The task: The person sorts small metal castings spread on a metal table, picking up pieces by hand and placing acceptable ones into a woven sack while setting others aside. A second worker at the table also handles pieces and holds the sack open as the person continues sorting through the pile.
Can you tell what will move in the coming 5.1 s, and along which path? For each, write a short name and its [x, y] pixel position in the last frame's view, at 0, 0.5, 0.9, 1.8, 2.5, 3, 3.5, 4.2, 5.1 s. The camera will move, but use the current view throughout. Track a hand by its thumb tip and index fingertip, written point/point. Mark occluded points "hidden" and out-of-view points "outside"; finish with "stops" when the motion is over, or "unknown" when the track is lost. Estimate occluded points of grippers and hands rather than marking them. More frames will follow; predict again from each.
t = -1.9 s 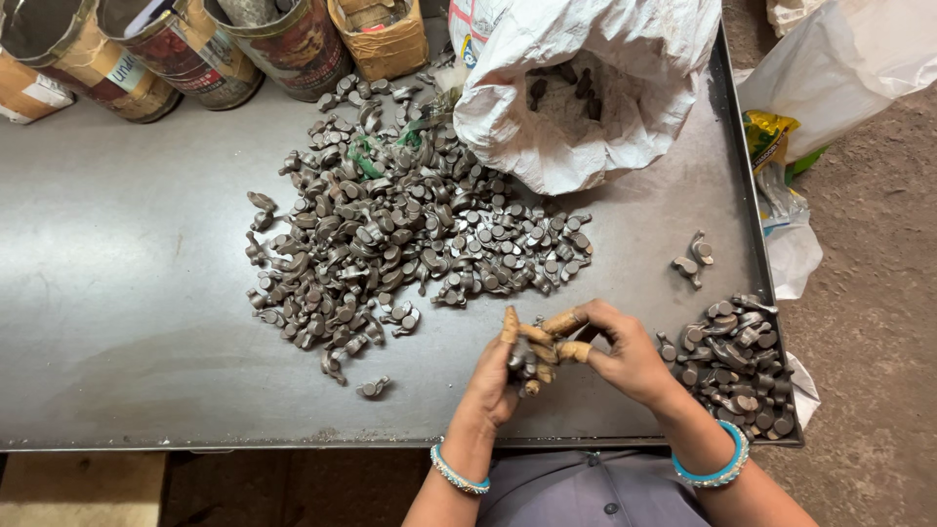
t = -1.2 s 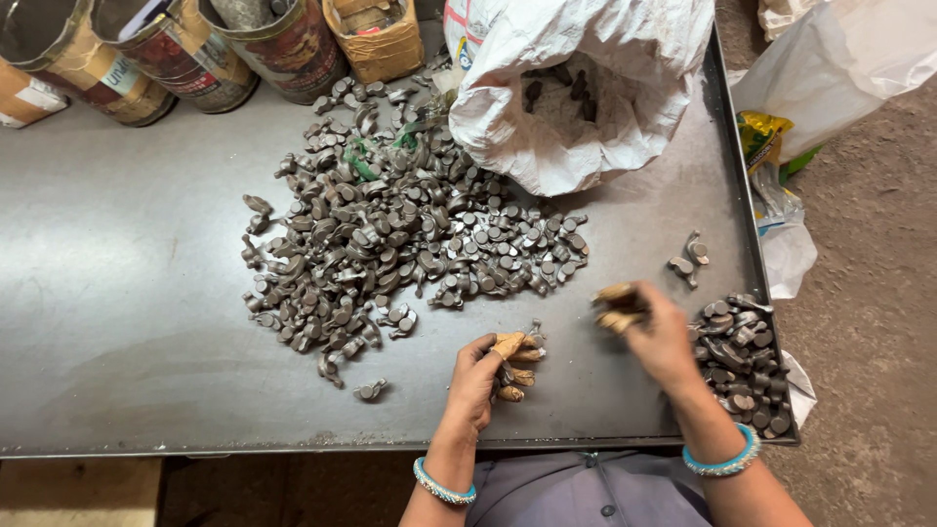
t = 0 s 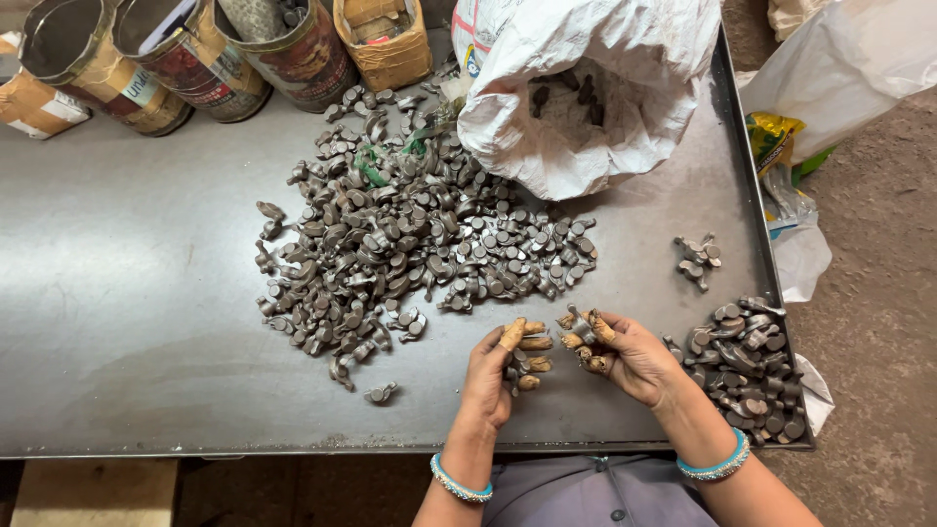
first handful of metal castings: [514, 367] [487, 344] [466, 342] [501, 370] [528, 367] [491, 360] [497, 360] [539, 376] [522, 338]
small metal casting: hidden hidden [541, 304] [665, 276] [665, 257] stops
small metal casting: hidden hidden hidden [573, 314] [576, 334] hidden hidden hidden hidden
small metal casting: hidden hidden hidden hidden hidden [530, 315] [596, 353] [588, 354] hidden
small metal casting: hidden hidden hidden hidden hidden hidden [534, 315] [534, 315] [583, 304]
left hand: [515, 327]/[534, 330] [494, 314]/[489, 292] [479, 317]/[468, 280] [509, 349]/[508, 322] [525, 336]/[542, 326] [483, 325]/[501, 312] [493, 324]/[508, 314] [529, 331]/[564, 335] [497, 292]/[538, 294]
right hand: [593, 318]/[573, 317] [548, 299]/[522, 274] [556, 312]/[542, 293] [651, 285]/[669, 263] [591, 330]/[581, 325] [554, 317]/[529, 296] [616, 362]/[590, 335] [605, 348]/[595, 334] [606, 297]/[601, 290]

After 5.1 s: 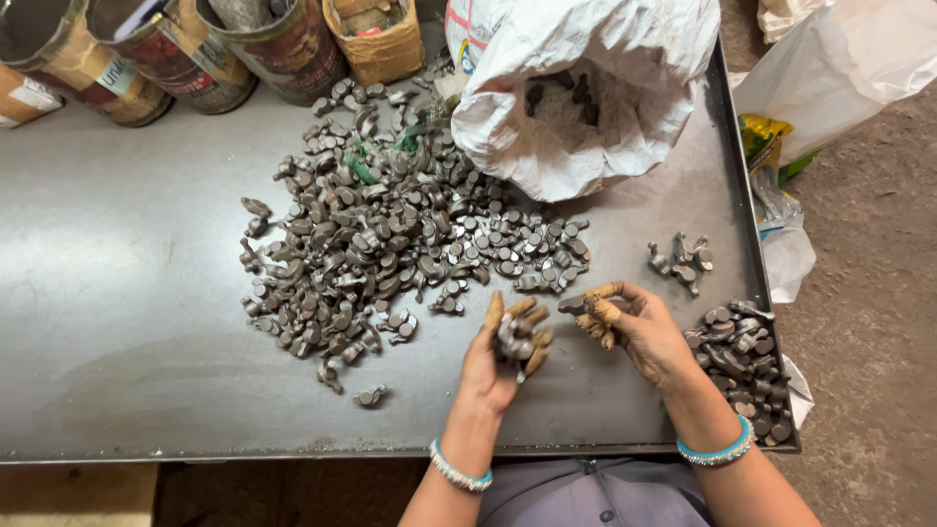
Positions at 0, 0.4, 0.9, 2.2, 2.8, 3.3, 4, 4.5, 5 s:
second handful of metal castings: hidden hidden [451, 275] [435, 334] [473, 332] [502, 347] [502, 357] [517, 360] [483, 355]
small metal casting: [575, 306] [549, 209] hidden hidden hidden hidden hidden hidden hidden
small metal casting: hidden hidden [541, 302] [556, 316] [563, 319] [582, 333] hidden hidden hidden
small metal casting: hidden [532, 335] [532, 335] [532, 335] [532, 335] [532, 335] [578, 334] [576, 337] [660, 268]
small metal casting: hidden hidden hidden [462, 298] [501, 310] [532, 309] stops
left hand: [490, 293]/[531, 295] [528, 160]/[527, 126] [481, 314]/[462, 263] [468, 326]/[453, 309] [499, 333]/[482, 308] [516, 328]/[519, 322] [501, 330]/[512, 335] [522, 335]/[534, 340] [501, 339]/[500, 313]
right hand: [599, 299]/[593, 291] [566, 226]/[573, 201] [549, 310]/[539, 293] [565, 345]/[558, 327] [569, 332]/[571, 306] [599, 332]/[586, 316] [588, 333]/[579, 309] [591, 331]/[579, 309] [645, 274]/[645, 254]

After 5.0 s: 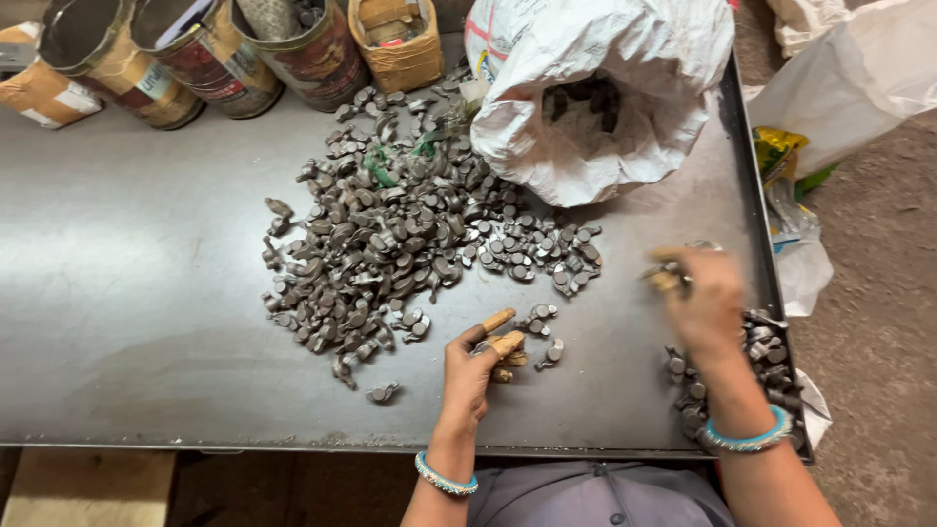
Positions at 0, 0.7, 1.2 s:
second handful of metal castings: [493, 356] [517, 352] [509, 351]
small metal casting: [671, 272] [700, 248] [700, 248]
small metal casting: [543, 312] [584, 312] [549, 325]
left hand: [512, 340]/[511, 316] [535, 347]/[533, 314] [522, 334]/[522, 321]
right hand: [656, 280]/[656, 260] [594, 318]/[591, 303] [575, 333]/[568, 314]

